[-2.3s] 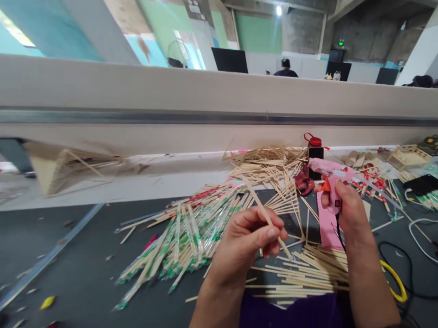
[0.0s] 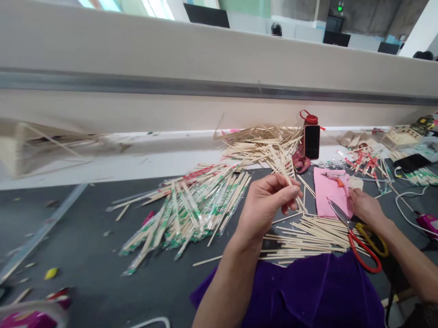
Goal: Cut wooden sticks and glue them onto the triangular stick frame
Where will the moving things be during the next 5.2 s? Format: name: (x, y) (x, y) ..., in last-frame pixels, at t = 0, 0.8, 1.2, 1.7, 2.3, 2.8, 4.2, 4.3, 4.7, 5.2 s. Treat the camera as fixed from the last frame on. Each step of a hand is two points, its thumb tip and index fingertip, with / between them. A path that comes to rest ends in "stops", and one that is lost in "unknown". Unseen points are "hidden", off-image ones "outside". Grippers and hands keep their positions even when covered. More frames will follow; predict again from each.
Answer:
single wooden stick: (291, 186) (292, 176) (291, 169) (273, 190) (267, 194) stops
triangular wooden stick frame: (287, 182) (287, 182) (287, 182) (287, 182) (256, 181) (256, 182) (255, 181) stops
left hand: (301, 187)/(295, 190) (298, 190)/(298, 196) (239, 194)/(240, 192) (251, 205)/(250, 195) (251, 201)/(249, 195) (251, 201)/(250, 195) (251, 200)/(252, 196) (250, 200)/(252, 196) (251, 200)/(252, 197) (250, 201)/(250, 193)
right hand: (351, 198)/(348, 195) (291, 179)/(295, 186) (291, 168)/(292, 176) (279, 189)/(279, 195) (272, 193)/(273, 199) (271, 193)/(271, 198) stops

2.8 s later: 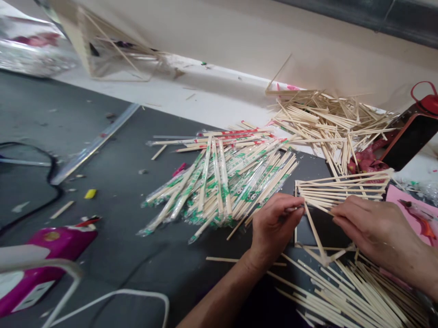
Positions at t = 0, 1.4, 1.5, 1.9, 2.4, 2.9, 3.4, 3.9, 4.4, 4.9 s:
triangular wooden stick frame: (335, 203) (337, 202) (337, 202) (340, 202) (350, 202) (363, 211) (403, 247) (414, 251) (416, 241) (405, 241)
left hand: (302, 209)/(305, 203) (303, 208)/(307, 206) (302, 208)/(308, 206) (302, 208)/(308, 208) (301, 208)/(307, 201) (301, 204)/(308, 202) (305, 205)/(305, 195) stops
right hand: (338, 216)/(332, 220) (339, 214)/(336, 227) (340, 214)/(336, 227) (340, 214)/(338, 230) (335, 214)/(336, 225) (339, 218)/(338, 219) outside/(437, 215) (379, 225)/(368, 219) (373, 222)/(370, 230) (370, 221)/(365, 228)

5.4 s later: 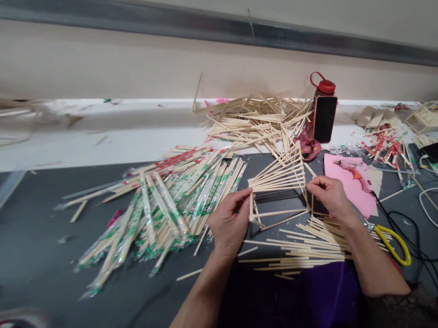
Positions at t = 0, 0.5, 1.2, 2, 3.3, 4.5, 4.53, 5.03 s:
single wooden stick: (279, 188) (279, 186) (279, 186) (277, 188) (277, 189) (274, 194) (274, 195) (272, 200)
triangular wooden stick frame: (279, 186) (279, 183) (279, 184) (277, 185) (277, 187) (274, 193) (273, 194) (270, 202)
left hand: (252, 197)/(250, 190) (251, 197)/(252, 191) (251, 197)/(251, 190) (250, 198)/(250, 190) (248, 201)/(249, 193) (244, 203)/(245, 196) (243, 204)/(244, 197) (239, 207)/(237, 201)
right hand: (308, 185)/(307, 191) (309, 183)/(308, 189) (307, 182)/(305, 186) (304, 184)/(299, 187) (303, 184)/(299, 192) (302, 190)/(299, 197) (302, 191)/(298, 199) (298, 198)/(298, 206)

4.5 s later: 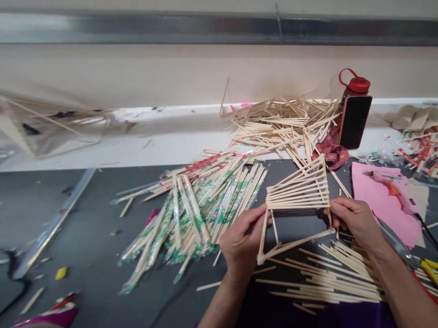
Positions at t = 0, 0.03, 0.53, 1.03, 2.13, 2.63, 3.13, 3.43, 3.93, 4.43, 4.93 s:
triangular wooden stick frame: (297, 205) (296, 206) (293, 215) (293, 215) (293, 214) (293, 212) (294, 212) (295, 212) (294, 212) (293, 211) (295, 207)
left hand: (266, 214)/(267, 206) (265, 215)/(266, 206) (260, 217)/(259, 211) (261, 217)/(257, 211) (264, 214)/(261, 208) (264, 213)/(259, 207) (264, 213)/(260, 208) (263, 215)/(260, 210) (264, 214)/(260, 209) (264, 213)/(260, 207) (267, 211)/(262, 205)
right hand: (329, 205)/(324, 211) (328, 206)/(324, 213) (325, 214)/(324, 223) (325, 211)/(323, 220) (326, 210)/(322, 219) (327, 210)/(323, 218) (327, 209)/(323, 218) (327, 210)/(323, 218) (327, 209)/(322, 217) (328, 208)/(322, 217) (329, 202)/(322, 216)

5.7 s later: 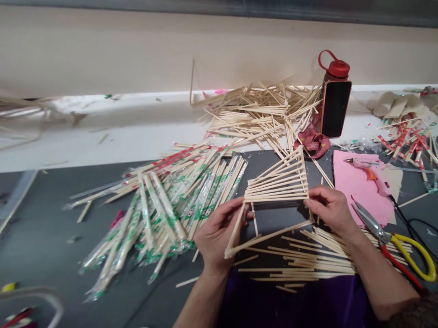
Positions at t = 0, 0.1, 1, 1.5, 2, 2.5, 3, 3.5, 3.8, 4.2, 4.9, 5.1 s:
single wooden stick: (276, 199) (276, 199) (276, 199) (277, 199) (277, 199) (278, 199) (276, 209) (273, 212) (272, 212) (273, 203) (276, 200) (276, 199)
triangular wooden stick frame: (275, 199) (275, 199) (276, 197) (277, 197) (276, 197) (277, 197) (275, 211) (272, 213) (270, 213) (272, 202) (278, 198) (280, 198)
left hand: (246, 206)/(241, 199) (246, 206)/(241, 199) (247, 204)/(241, 199) (246, 206)/(242, 199) (247, 206)/(242, 199) (246, 207)/(242, 199) (244, 213)/(238, 206) (232, 214)/(235, 205) (227, 215)/(235, 204) (232, 209)/(236, 194) (229, 215)/(241, 211) (244, 238)/(252, 217)
right hand: (305, 201)/(304, 201) (306, 200)/(304, 201) (309, 196)/(304, 205) (308, 196)/(304, 205) (308, 196)/(304, 205) (307, 196)/(305, 205) (306, 214)/(302, 215) (303, 220)/(298, 221) (302, 220)/(296, 222) (301, 211)/(299, 217) (299, 218)/(298, 215) (300, 210)/(301, 209)

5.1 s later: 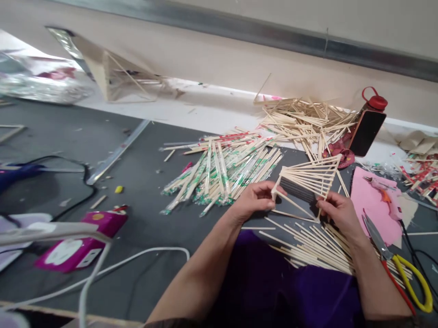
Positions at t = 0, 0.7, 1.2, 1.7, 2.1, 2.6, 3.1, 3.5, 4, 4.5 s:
single wooden stick: (302, 187) (306, 182) (307, 182) (307, 183) (307, 184) (306, 182) stops
triangular wooden stick frame: (305, 187) (307, 183) (307, 183) (308, 183) (308, 184) (308, 183) (309, 181) stops
left hand: (277, 203)/(282, 194) (289, 202)/(290, 198) (289, 202)/(289, 199) (289, 202)/(290, 197) (290, 202)/(290, 197) (288, 200)/(288, 198) (287, 201)/(288, 200) (289, 201)/(290, 201) (289, 198)/(289, 198) (289, 199)/(289, 197)
right hand: (318, 202)/(317, 203) (323, 195)/(321, 196) (323, 193)/(321, 197) (324, 195)/(322, 200) (322, 198)/(320, 198) (322, 196)/(321, 198) (324, 195)/(323, 198) (326, 193)/(324, 199) (325, 192)/(323, 200) (328, 194)/(327, 197)

